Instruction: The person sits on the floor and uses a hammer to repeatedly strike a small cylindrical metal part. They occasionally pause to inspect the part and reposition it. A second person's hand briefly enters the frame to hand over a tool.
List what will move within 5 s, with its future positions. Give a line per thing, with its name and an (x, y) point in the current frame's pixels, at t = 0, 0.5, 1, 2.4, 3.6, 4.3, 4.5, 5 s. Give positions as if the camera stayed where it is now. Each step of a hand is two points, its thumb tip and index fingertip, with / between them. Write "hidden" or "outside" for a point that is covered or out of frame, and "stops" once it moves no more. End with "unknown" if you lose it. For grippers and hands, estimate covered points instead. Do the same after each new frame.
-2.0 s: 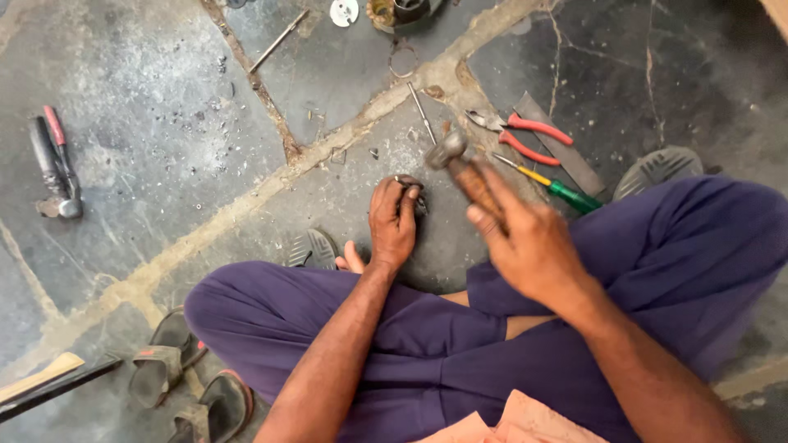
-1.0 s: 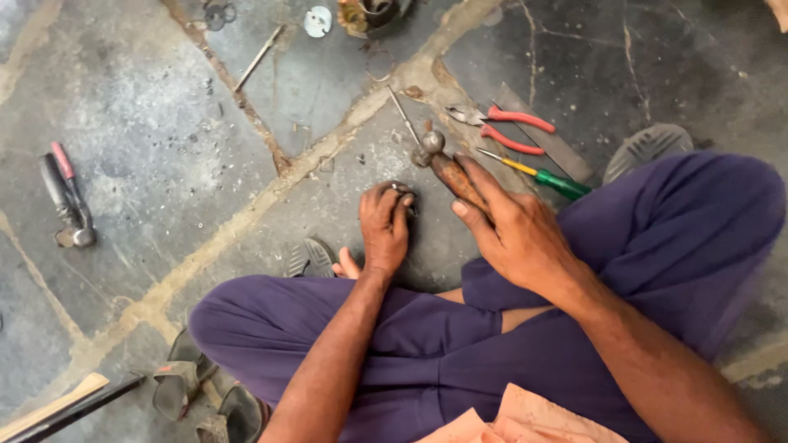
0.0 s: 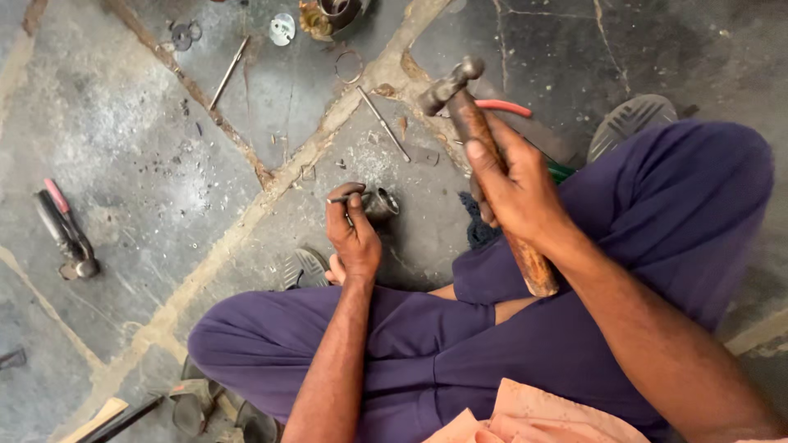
wooden-handled ball-peen hammer: (488, 166) (473, 178) (472, 182) (431, 179) (423, 189) (401, 214) (398, 217) (429, 177)
thin metal punch: (346, 198) (368, 195) (364, 183) (356, 185) (367, 191) (363, 190) stops
left hand: (354, 196)/(358, 189) (373, 196)/(376, 189) (376, 191)/(376, 185) (370, 188)/(370, 183) (375, 193)/(375, 185) (379, 194)/(377, 178) (379, 197)/(375, 185) (371, 190)/(370, 183)
right hand: (471, 146)/(464, 115) (449, 166)/(454, 123) (452, 173)/(454, 128) (424, 199)/(431, 151) (422, 211)/(424, 160) (404, 238)/(391, 175) (396, 238)/(385, 177) (421, 196)/(427, 142)

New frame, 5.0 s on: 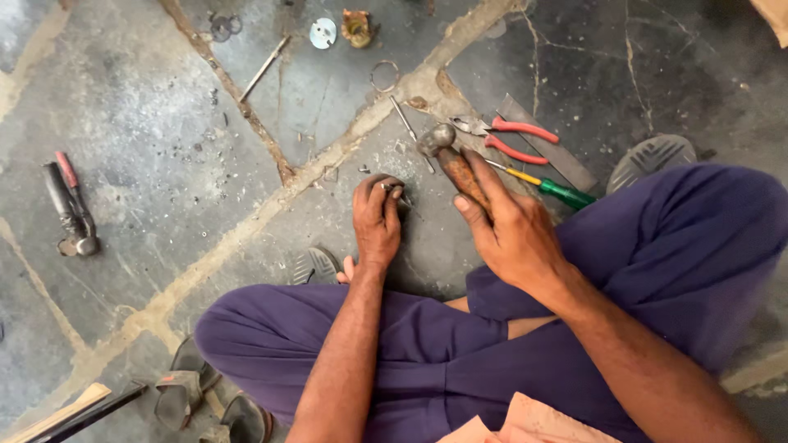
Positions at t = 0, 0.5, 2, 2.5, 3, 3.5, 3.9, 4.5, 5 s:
wooden-handled ball-peen hammer: (468, 182) (460, 192) (468, 189) (456, 194) (417, 205) (470, 176) (461, 187) (460, 214) (451, 193)
thin metal punch: (384, 187) (392, 190) (382, 187) (384, 189) (382, 189) (381, 189) (383, 191) (397, 194) (368, 178)
left hand: (396, 190)/(396, 182) (399, 192)/(398, 183) (393, 191)/(394, 185) (393, 192)/(395, 187) (391, 194)/(390, 177) (392, 192)/(392, 188) (393, 193)/(395, 187) (397, 198)/(398, 185) (376, 183)/(377, 175)
right hand: (457, 200)/(470, 147) (453, 213)/(462, 158) (460, 210)/(473, 161) (450, 214)/(460, 162) (420, 231)/(416, 174) (462, 195)/(475, 146) (457, 206)/(464, 156) (454, 237)/(465, 171) (449, 218)/(456, 167)

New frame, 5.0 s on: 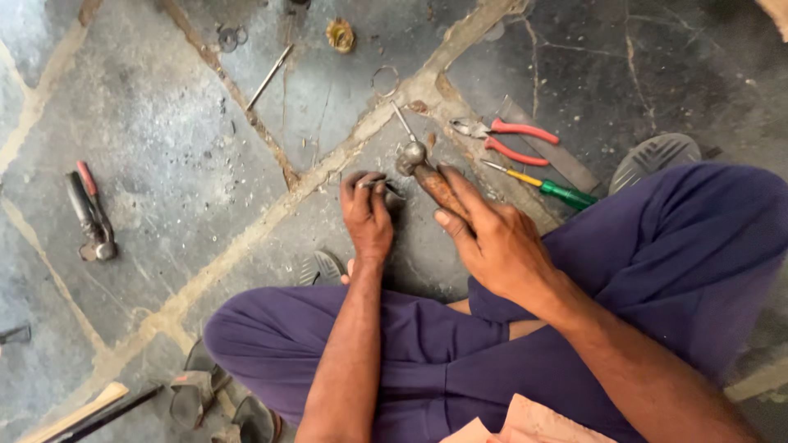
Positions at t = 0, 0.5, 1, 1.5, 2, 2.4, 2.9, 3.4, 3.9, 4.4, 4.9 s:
wooden-handled ball-peen hammer: (445, 196) (455, 190) (457, 189) (458, 189) (447, 200) (418, 206) (400, 207) (420, 201) (466, 180) (460, 179) (455, 183)
thin metal punch: (369, 183) (375, 188) (382, 192) (384, 194) (384, 189) (391, 185) (388, 187) (385, 190) (379, 199) stops
left hand: (377, 187)/(379, 179) (384, 189)/(384, 185) (386, 192)/(388, 182) (391, 194)/(391, 186) (390, 192)/(389, 186) (393, 193)/(389, 183) (388, 195)/(384, 183) (388, 196)/(385, 190) stops
right hand: (442, 219)/(450, 170) (452, 212)/(460, 166) (454, 211)/(463, 166) (454, 210)/(463, 165) (443, 223)/(449, 168) (411, 224)/(413, 162) (400, 227)/(394, 175) (414, 220)/(421, 170) (456, 195)/(469, 149) (452, 199)/(465, 150) (447, 202)/(460, 153)

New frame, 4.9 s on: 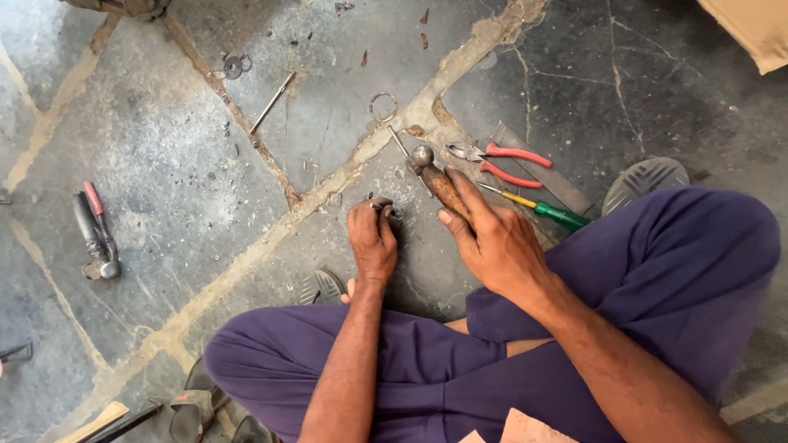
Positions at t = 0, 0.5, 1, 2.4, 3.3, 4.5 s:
wooden-handled ball-peen hammer: (449, 196) (424, 221) (406, 232) (488, 206) (487, 205) (498, 199)
small cylindrical metal part: (390, 215) (389, 210) hidden (385, 230) (370, 211) (405, 229)
thin metal punch: (377, 207) (383, 204) hidden (332, 221) (338, 230) (385, 227)
left hand: (384, 211)/(386, 204) (390, 210)/(388, 203) (390, 214)/(387, 206) (342, 219)/(354, 209) (394, 221)/(351, 218) (408, 231)/(393, 222)
right hand: (442, 214)/(454, 166) (419, 243)/(425, 183) (399, 251)/(402, 193) (471, 187)/(476, 158) (468, 181)/(471, 154) (482, 178)/(485, 145)

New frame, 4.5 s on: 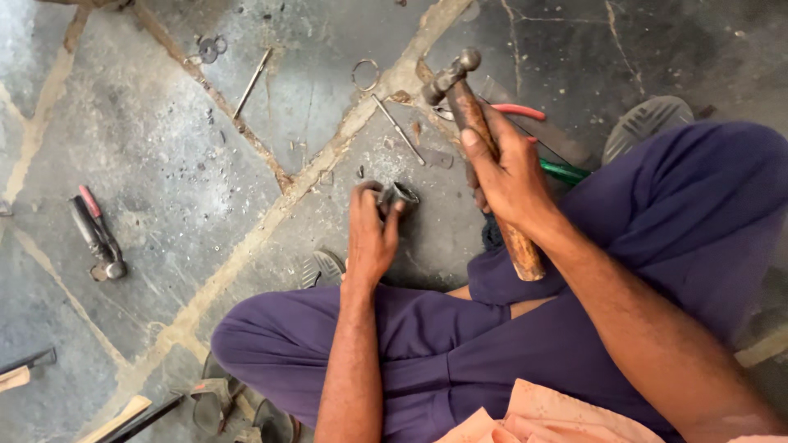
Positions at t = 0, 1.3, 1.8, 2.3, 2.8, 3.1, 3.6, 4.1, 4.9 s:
wooden-handled ball-peen hammer: (485, 156) (477, 166) (426, 203) (441, 199) (461, 173) (449, 183) (454, 209) (462, 188) (426, 214)
thin metal punch: (376, 201) (389, 194) (392, 191) (396, 189) (394, 198) (391, 197) (399, 199) (397, 198) hidden
left hand: (399, 202)/(383, 195) (397, 196)/(400, 186) (400, 195)/(400, 185) (397, 193)/(394, 184) (401, 198)/(405, 188) (397, 199)/(399, 185) stops
right hand: (465, 135)/(467, 100) (458, 152)/(461, 118) (428, 224)/(422, 174) (441, 222)/(441, 166) (457, 196)/(461, 145) (451, 208)/(453, 155) (443, 228)/(449, 159) (455, 207)/(461, 146) (430, 238)/(422, 182)

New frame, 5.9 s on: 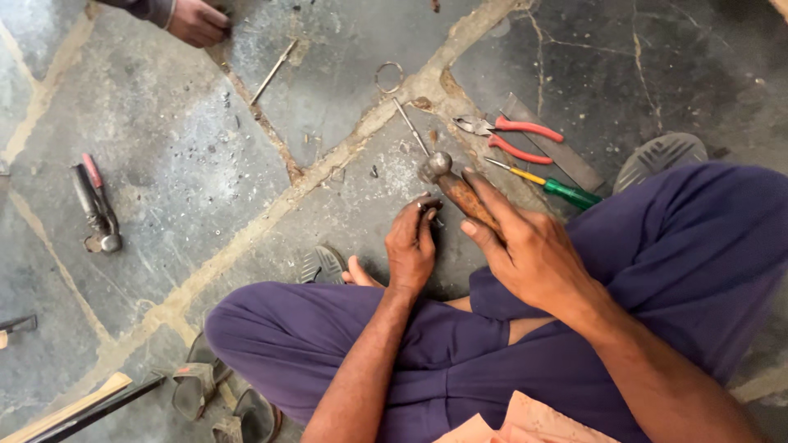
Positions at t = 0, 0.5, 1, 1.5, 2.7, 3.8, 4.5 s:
wooden-handled ball-peen hammer: (470, 204) (450, 219) (516, 205) (482, 217) (512, 198) (521, 225) (543, 213)
left hand: (429, 212)/(431, 200) (430, 213)/(426, 202) (426, 216)/(428, 205) (430, 221)/(436, 209) (433, 216)/(431, 209) (442, 223)/(434, 215) (429, 203)/(422, 205)
right hand: (466, 225)/(471, 170) (456, 244)/(449, 188) (500, 200)/(505, 154) (477, 238)/(486, 181) (502, 213)/(513, 161) (503, 237)/(522, 161) (527, 191)/(523, 157)

